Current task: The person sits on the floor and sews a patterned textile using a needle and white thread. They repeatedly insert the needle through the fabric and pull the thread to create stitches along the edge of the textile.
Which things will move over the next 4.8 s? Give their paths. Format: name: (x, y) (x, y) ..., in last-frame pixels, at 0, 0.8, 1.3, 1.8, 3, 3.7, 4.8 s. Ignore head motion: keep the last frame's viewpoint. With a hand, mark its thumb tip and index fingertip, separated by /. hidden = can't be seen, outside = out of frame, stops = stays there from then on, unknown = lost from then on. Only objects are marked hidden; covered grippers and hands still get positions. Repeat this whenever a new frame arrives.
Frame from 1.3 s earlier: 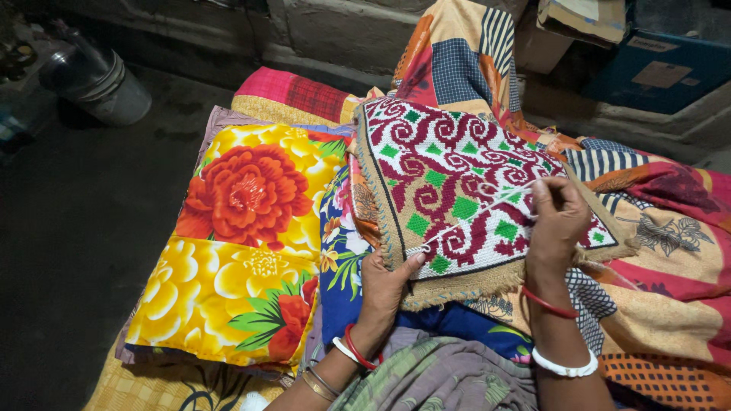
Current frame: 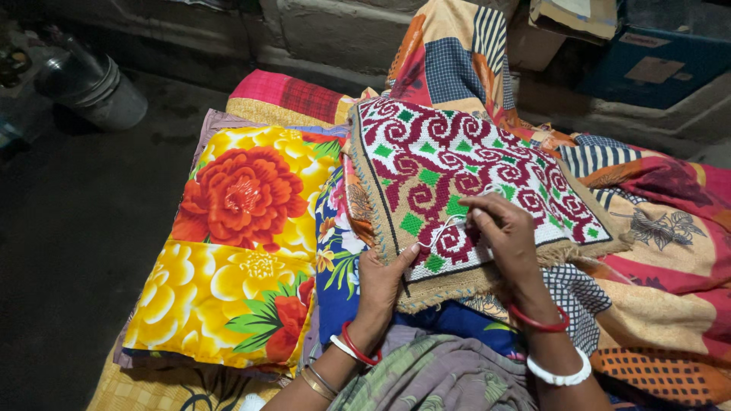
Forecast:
needle with white thread: (455, 223) (449, 234) (449, 233) (448, 230) (448, 232) (444, 233) (438, 215)
left hand: (416, 249)/(415, 240) (401, 243)/(411, 250) (401, 242)/(410, 244) (403, 243)/(410, 242) (408, 241)/(411, 242) (408, 242)/(412, 238) (420, 258)/(416, 247)
right hand: (476, 213)/(462, 204) (424, 263)/(418, 266) (426, 263)/(418, 264) (422, 256)/(419, 261) (421, 261)/(417, 262) (424, 268)/(426, 253) (452, 155)/(443, 161)

